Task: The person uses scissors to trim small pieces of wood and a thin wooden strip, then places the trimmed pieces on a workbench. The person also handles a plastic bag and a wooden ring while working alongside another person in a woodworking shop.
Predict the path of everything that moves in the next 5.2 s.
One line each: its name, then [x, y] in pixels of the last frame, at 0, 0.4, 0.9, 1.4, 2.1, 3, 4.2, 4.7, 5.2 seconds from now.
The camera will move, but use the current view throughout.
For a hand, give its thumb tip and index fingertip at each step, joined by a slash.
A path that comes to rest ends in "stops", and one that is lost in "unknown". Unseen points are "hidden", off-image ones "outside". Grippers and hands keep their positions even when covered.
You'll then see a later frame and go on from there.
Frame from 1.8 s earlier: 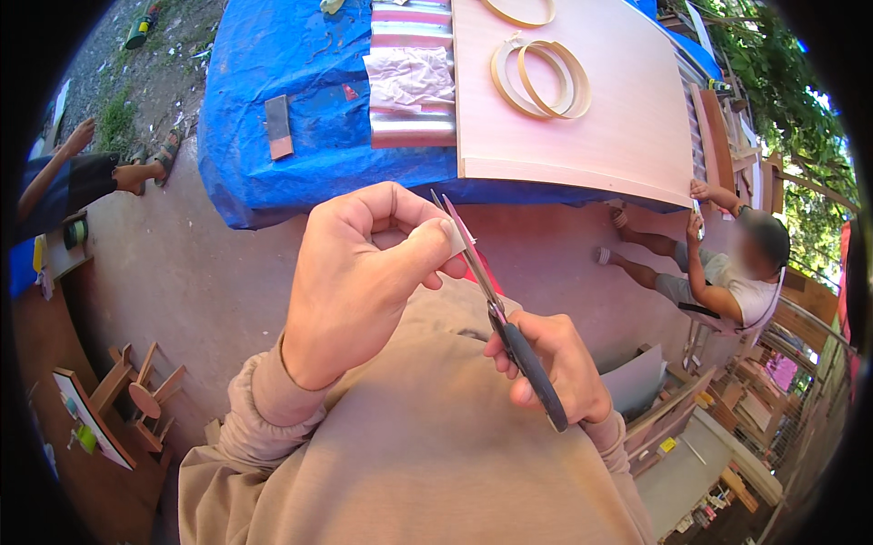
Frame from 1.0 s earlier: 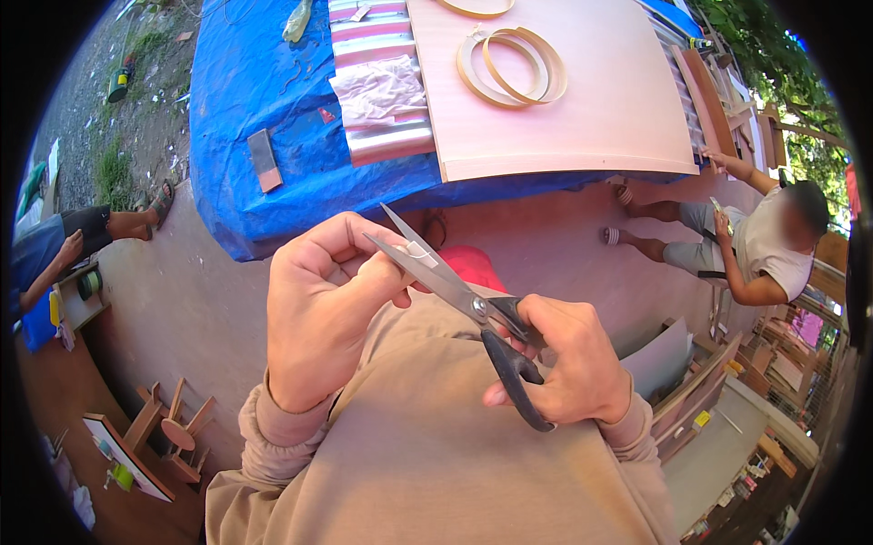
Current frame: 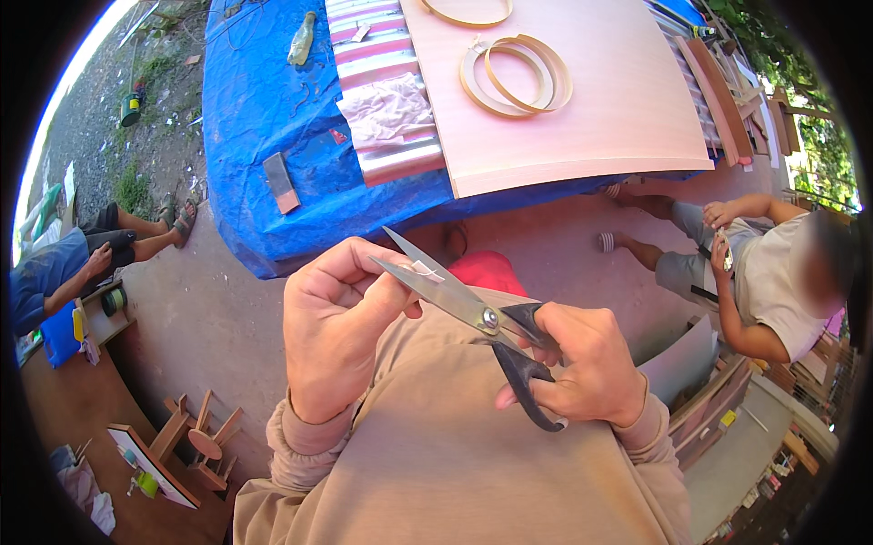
black-handled scissors: [488, 319] [487, 315] [524, 282] [517, 271] [576, 286] [559, 275] stops
small piece of wood veneer strip: [424, 271] [422, 267] [404, 270] [408, 236] [459, 191] stops
left hand: [401, 272]/[408, 268] [402, 263]/[412, 264] [389, 250]/[402, 253] [386, 223]/[410, 227] [457, 189]/[456, 193] [463, 199]/[460, 189] [461, 202]/[457, 189] [463, 203]/[458, 190] [458, 189]/[453, 189]
right hand: [492, 398]/[535, 342] [489, 395]/[534, 346] [503, 355]/[552, 335] [508, 319]/[538, 326] [565, 325]/[591, 338] [555, 313]/[584, 320] [557, 321]/[586, 326] [550, 327]/[584, 332] [547, 319]/[581, 325]

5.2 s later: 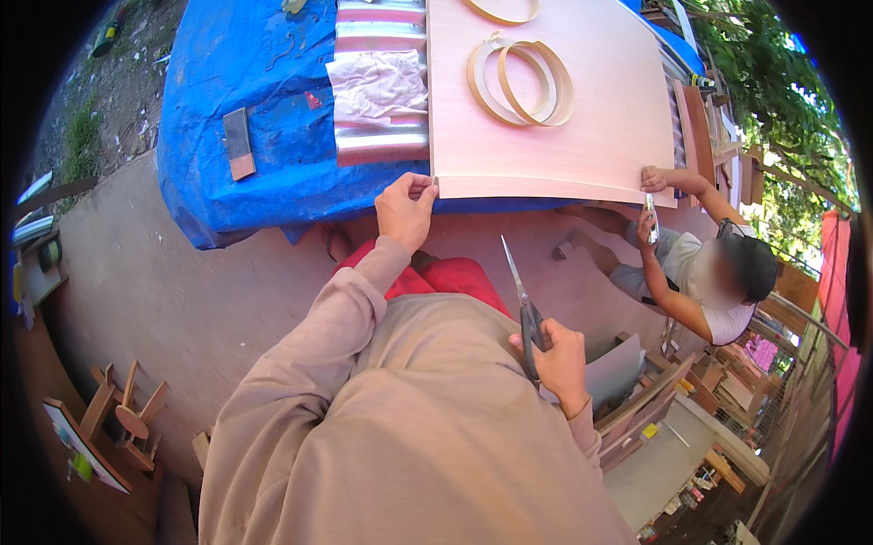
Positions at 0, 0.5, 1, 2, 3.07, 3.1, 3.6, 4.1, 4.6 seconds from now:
black-handled scissors: [524, 300] [510, 315] [512, 342] [520, 349] [496, 369] [495, 373] [459, 408] [443, 413] [444, 409]
small piece of wood veneer strip: [435, 187] [464, 259] [485, 309] [492, 319] [458, 373] [453, 369] [427, 393] [397, 396] [397, 395]
left hand: [436, 186]/[429, 184] [458, 265]/[451, 248] [471, 323]/[457, 298] [479, 333]/[465, 310] [447, 378]/[432, 363] [442, 375]/[426, 363] [419, 391]/[402, 384] [393, 395]/[374, 395] [393, 393]/[375, 394]
right hand: [511, 337]/[543, 346] [487, 384]/[524, 334] [492, 404]/[542, 349] [495, 416]/[549, 355] [465, 449]/[524, 402] [466, 460]/[518, 402] [481, 513]/[450, 429] [454, 523]/[442, 431] [441, 514]/[447, 432]

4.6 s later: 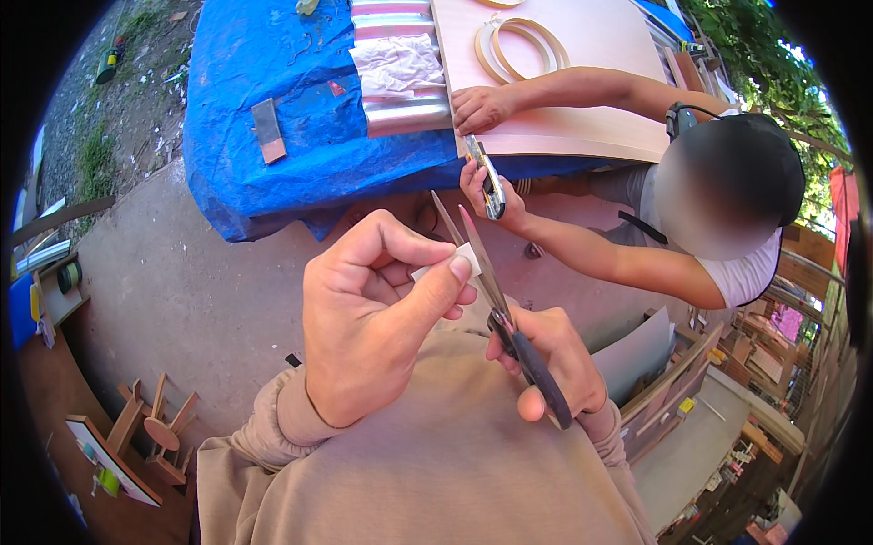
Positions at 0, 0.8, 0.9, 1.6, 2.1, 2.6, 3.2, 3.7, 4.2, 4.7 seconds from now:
black-handled scissors: [501, 313] [501, 309] [500, 308] [485, 312] [492, 309] [506, 279] [503, 275] [511, 280] [511, 272] [510, 272]
small piece of wood veneer strip: [462, 260] [458, 253] [459, 252] [449, 254] [454, 259] [478, 260] [475, 225] [487, 215] [485, 205] [485, 202]
left hand: [458, 259]/[441, 261] [455, 253]/[441, 247] [454, 252]/[440, 248] [446, 251]/[430, 247] [456, 257]/[442, 254] [468, 254]/[455, 249] [470, 218]/[459, 210] [485, 213]/[477, 205] [487, 200]/[477, 196] [486, 198]/[478, 195]
right hand: [512, 423]/[503, 352] [490, 404]/[511, 350] [487, 400]/[513, 350] [488, 407]/[502, 354] [479, 403]/[521, 353] [480, 353]/[515, 331] [515, 354]/[498, 318] [531, 373]/[510, 324] [518, 380]/[521, 315] [507, 370]/[522, 319]

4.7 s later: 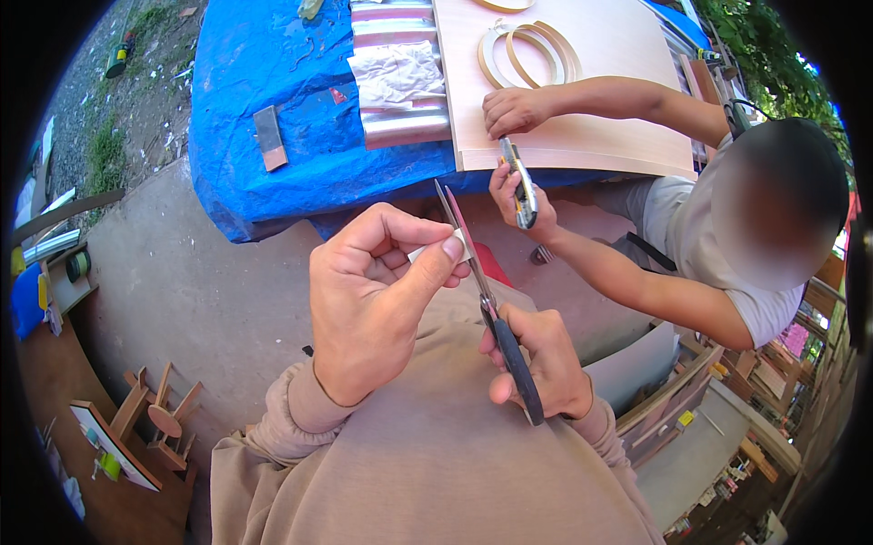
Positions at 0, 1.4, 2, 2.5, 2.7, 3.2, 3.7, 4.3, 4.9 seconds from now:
black-handled scissors: [488, 305] [473, 299] [475, 298] [489, 276] [485, 249] [536, 248] [557, 251] [553, 264] [576, 215]
small piece of wood veneer strip: [454, 245] [430, 236] [423, 254] [454, 256] [437, 211] [513, 195] [538, 197] [537, 206] [501, 205]
left hand: [455, 243]/[449, 237] [430, 229]/[423, 220] [427, 250]/[416, 238] [443, 251]/[426, 230] [435, 206]/[418, 194] [508, 191]/[498, 176] [540, 217]/[521, 184] [537, 231]/[523, 198] [503, 197]/[488, 196]
right hand: [472, 404]/[500, 348] [465, 386]/[491, 345] [457, 390]/[508, 335] [483, 332]/[525, 307] [484, 313]/[513, 307] [533, 312]/[547, 285] [551, 298]/[593, 255] [550, 320]/[598, 278] [548, 276]/[573, 280]

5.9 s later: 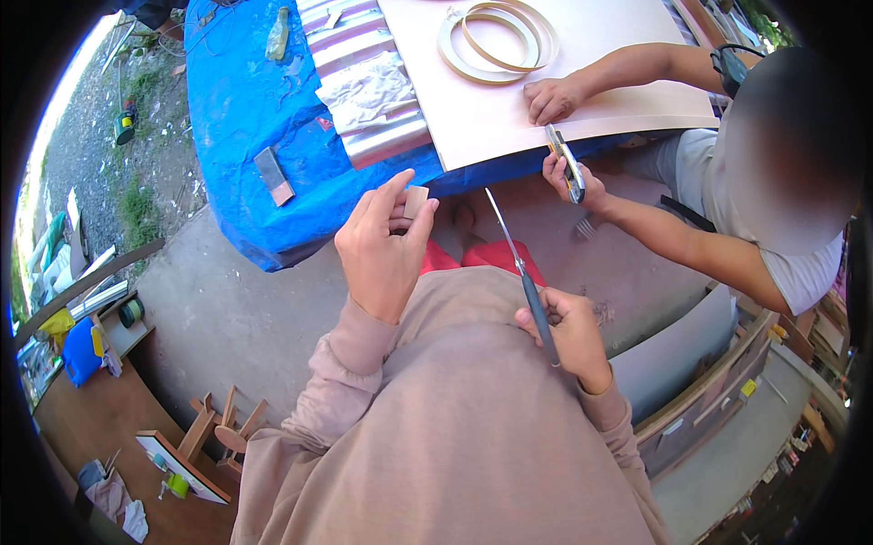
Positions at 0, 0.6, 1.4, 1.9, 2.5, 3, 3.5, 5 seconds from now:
black-handled scissors: [521, 267] [554, 283] [537, 270] [531, 286] [531, 303] [535, 295] [577, 271] [533, 231]
small piece of wood veneer strip: [415, 203] [447, 162] [455, 161] [459, 160] [464, 161] [469, 158] [461, 165] [416, 203]
left hand: [429, 204]/[409, 174] [450, 162]/[442, 161] [461, 174]/[453, 150] [466, 176]/[457, 151] [468, 171]/[462, 149] [468, 161]/[464, 157] [461, 169]/[461, 169] [415, 205]/[416, 195]
right hand: [515, 312]/[535, 322] [546, 326]/[567, 338] [537, 314]/[570, 321] [524, 330]/[556, 341] [517, 344]/[547, 359] [525, 335]/[557, 350] [543, 315]/[561, 332] [493, 244]/[516, 247]

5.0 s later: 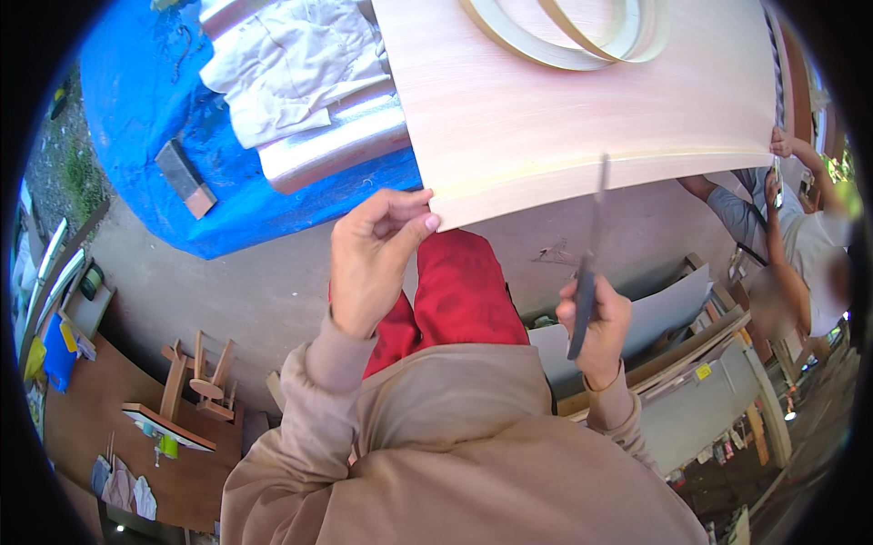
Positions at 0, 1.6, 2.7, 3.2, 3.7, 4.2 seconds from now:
black-handled scissors: [588, 262] hidden [495, 522] [495, 522] [495, 522] hidden
clear plastic bag with red print and orange contents: hidden [500, 486] [464, 513] [460, 523] stops
left hand: [432, 217]/[431, 193] [423, 290]/[424, 277] [486, 495]/[477, 488] [482, 507]/[476, 504] [484, 518]/[473, 514] [469, 529]/[470, 524]
right hand: [546, 305]/[570, 297] [484, 439]/[482, 437] [447, 508]/[449, 508] [442, 519]/[451, 522] [437, 515]/[447, 506] [446, 501]/[462, 500]

